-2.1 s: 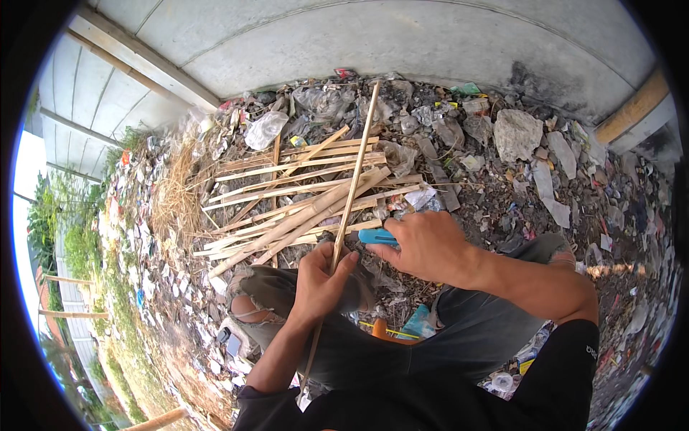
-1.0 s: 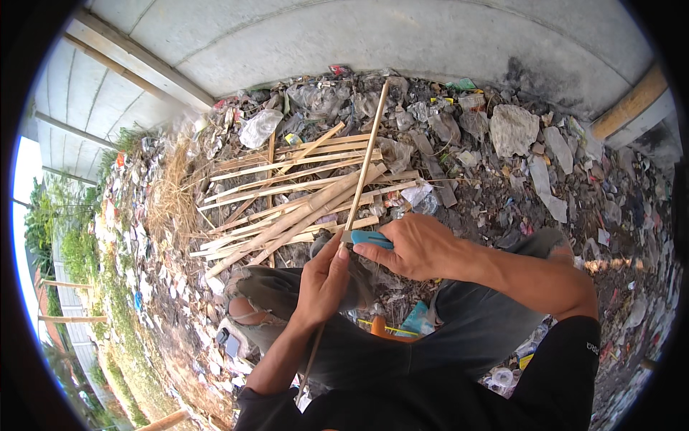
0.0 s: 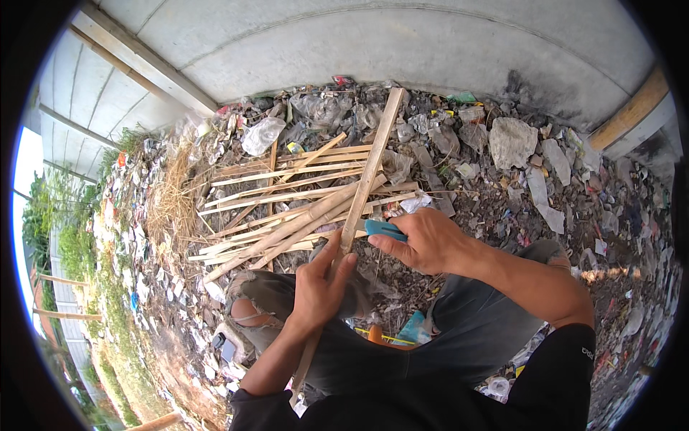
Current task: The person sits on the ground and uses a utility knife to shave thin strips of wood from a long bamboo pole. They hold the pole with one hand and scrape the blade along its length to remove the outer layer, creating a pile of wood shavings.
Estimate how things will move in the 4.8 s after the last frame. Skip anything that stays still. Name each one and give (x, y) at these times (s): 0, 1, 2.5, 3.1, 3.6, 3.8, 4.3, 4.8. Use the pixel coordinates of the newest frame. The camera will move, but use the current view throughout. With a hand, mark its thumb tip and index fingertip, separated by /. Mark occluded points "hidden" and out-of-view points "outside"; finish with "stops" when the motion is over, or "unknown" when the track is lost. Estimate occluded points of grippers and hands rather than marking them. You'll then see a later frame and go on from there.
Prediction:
long thin bamboo strip: (351, 224) (363, 240) (367, 238) (358, 229) (363, 235) (363, 235) (348, 228) (349, 228)
blue utility knife: (383, 228) (497, 87) (447, 130) (392, 218) (477, 98) (438, 136) (404, 155) (414, 149)
left hand: (350, 256)/(332, 228) (355, 278)/(343, 249) (357, 284)/(347, 253) (352, 276)/(338, 248) (351, 288)/(342, 262) (349, 284)/(339, 257) (343, 274)/(330, 251) (342, 276)/(328, 253)
right hand: (374, 240)/(403, 241) (479, 90)/(491, 124) (424, 140)/(434, 156) (382, 229)/(407, 228) (467, 95)/(485, 133) (427, 141)/(455, 166) (394, 167)/(422, 179) (396, 163)/(430, 181)

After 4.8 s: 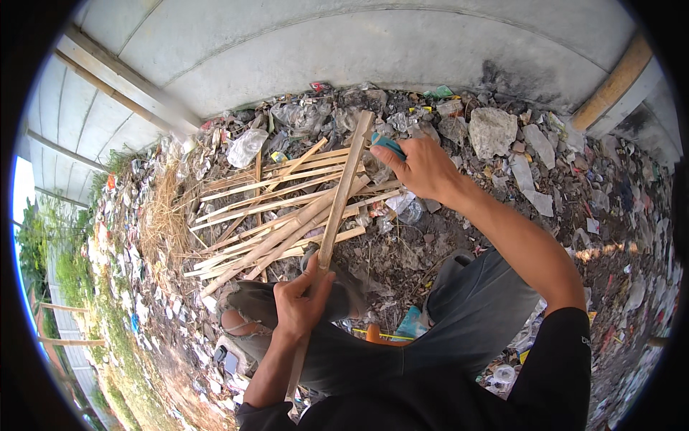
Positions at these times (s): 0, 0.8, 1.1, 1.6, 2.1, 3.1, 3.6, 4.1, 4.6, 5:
long thin bamboo strip: (332, 228) (347, 233) (345, 234) (337, 237) (342, 240) (337, 239) (339, 241) (340, 240) (346, 245) (346, 243)
blue utility knife: (388, 145) (412, 119) (411, 121) (372, 198) (432, 123) (400, 143) (373, 214) (374, 196) (402, 152) (381, 165)
left hand: (328, 276)/(314, 255) (337, 284)/(324, 260) (335, 286)/(328, 262) (327, 284)/(324, 262) (336, 288)/(325, 265) (323, 290)/(324, 270) (325, 280)/(339, 274) (329, 282)/(331, 275) (331, 289)/(336, 281) (332, 287)/(333, 276)
right hand: (370, 160)/(407, 175) (388, 133)/(399, 146) (386, 141)/(396, 150) (361, 210)/(398, 219) (421, 127)/(456, 161) (393, 150)/(420, 180) (365, 223)/(404, 229) (365, 201)/(407, 211) (380, 161)/(408, 181) (365, 182)/(380, 191)

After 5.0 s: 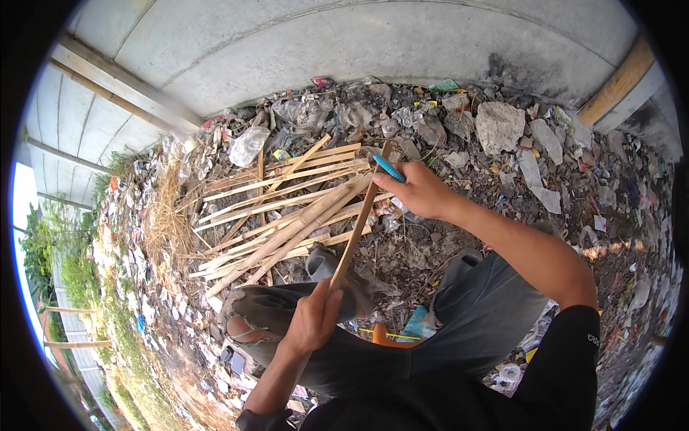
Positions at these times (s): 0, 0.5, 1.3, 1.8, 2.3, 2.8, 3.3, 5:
long thin bamboo strip: (351, 248) (347, 246) (349, 249) (346, 243) (351, 243) (344, 248) (339, 242) (337, 246)
blue utility knife: (388, 167) (378, 206) (392, 144) (375, 210) (415, 131) (375, 203) (395, 173) (359, 211)
left hand: (337, 293)/(339, 281) (336, 292)/(333, 279) (338, 294)/(339, 284) (336, 293)/(331, 280) (336, 296)/(331, 280) (336, 292)/(329, 274) (329, 286)/(327, 270) (337, 283)/(330, 260)
right hand: (371, 186)/(386, 193) (370, 216)/(411, 222) (373, 157)/(389, 177) (369, 215)/(404, 223) (404, 134)/(439, 164) (368, 210)/(406, 221) (381, 179)/(397, 201) (357, 206)/(397, 211)

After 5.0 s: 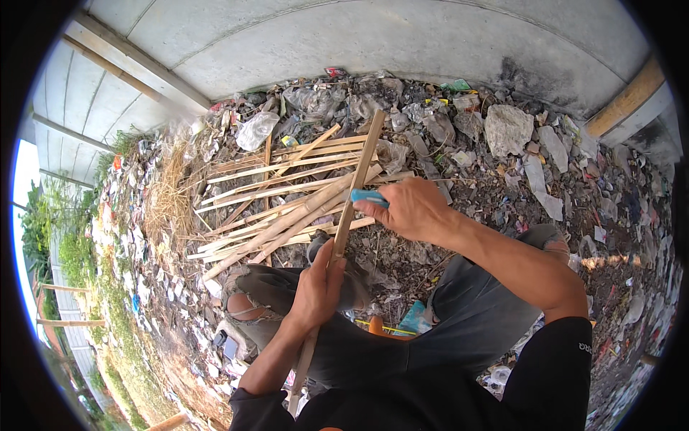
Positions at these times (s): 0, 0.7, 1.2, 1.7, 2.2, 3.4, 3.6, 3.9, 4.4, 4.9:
blue utility knife: (367, 197) (366, 220) (436, 113) (434, 113) (372, 216) (408, 165) (374, 223) (457, 92) (364, 238) (414, 153)
left hand: (340, 269)/(334, 246) (339, 267)/(340, 249) (337, 279)/(343, 263) (337, 290)/(343, 275) (340, 279)/(334, 253) (337, 280)/(335, 257) (334, 280)/(333, 257) (332, 289)/(332, 267) (339, 281)/(327, 255) (346, 284)/(336, 257)
right hand: (366, 192)/(404, 201) (361, 229)/(392, 229) (432, 119)/(458, 156) (423, 109)/(450, 142) (365, 228)/(401, 232) (400, 170)/(434, 196) (367, 231)/(403, 240) (448, 91)/(473, 129) (357, 247)/(387, 247) (408, 159)/(431, 182)

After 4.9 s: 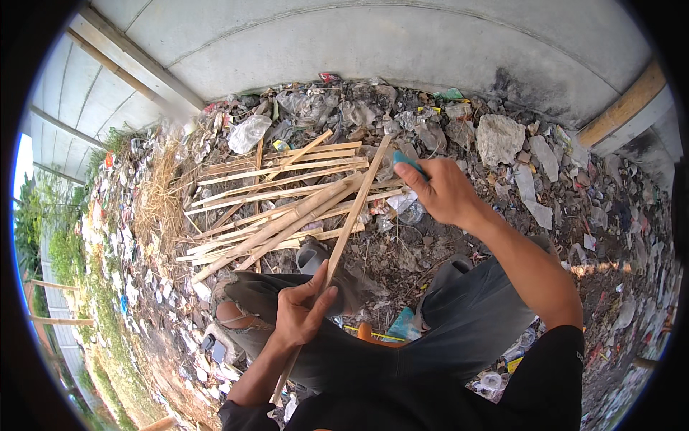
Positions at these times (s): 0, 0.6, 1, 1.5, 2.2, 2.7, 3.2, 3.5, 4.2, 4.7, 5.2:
long thin bamboo strip: (337, 251) (340, 259) (333, 258) (344, 263) (339, 259) (332, 255) (347, 264) (343, 260) (326, 248) (318, 241) (333, 253)
blue utility knife: (406, 162) (450, 106) (368, 237) (446, 127) (393, 192) (379, 213) (440, 143) (408, 172) (392, 196) (393, 204) (377, 215)
left hand: (336, 292)/(326, 264) (330, 299)/(322, 271) (330, 294)/(323, 266) (334, 307)/(333, 278) (325, 304)/(330, 276) (323, 295)/(325, 270) (327, 307)/(334, 282) (323, 303)/(332, 277) (318, 292)/(321, 264) (315, 286)/(314, 258) (325, 291)/(326, 263)
right hand: (400, 168)/(422, 191) (447, 105)/(463, 149) (363, 235)/(397, 242) (438, 134)/(444, 169) (375, 215)/(393, 213) (373, 214)/(404, 226) (416, 147)/(418, 175) (377, 191)/(387, 203) (393, 208)/(405, 201) (415, 213)/(414, 199) (375, 229)/(389, 218)

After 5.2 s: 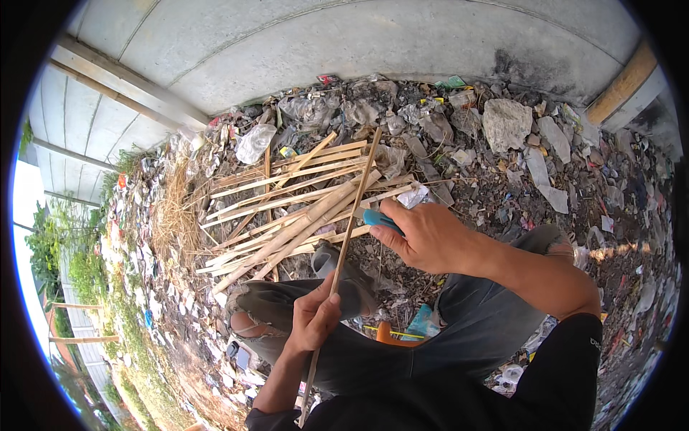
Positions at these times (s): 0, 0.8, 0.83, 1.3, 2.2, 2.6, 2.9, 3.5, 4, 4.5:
long thin bamboo strip: (341, 259) (348, 266) (350, 269) (353, 264) (365, 234) stops
blue utility knife: (379, 220) (402, 171) (419, 141) (402, 179) (418, 139) (413, 134) (410, 140) (394, 158) (372, 221) (383, 201)
left hand: (334, 297)/(335, 268) (338, 307)/(341, 281) (338, 308)/(342, 282) (342, 307)/(345, 276) (336, 298)/(343, 271) stops
right hand: (377, 234)/(392, 221) (396, 179)/(414, 182) (407, 161)/(424, 167) (379, 195)/(395, 208) (414, 146)/(423, 148) (406, 143)/(426, 158) (406, 146)/(423, 162) (391, 163)/(409, 173) (374, 223)/(390, 223) (383, 208)/(403, 212)

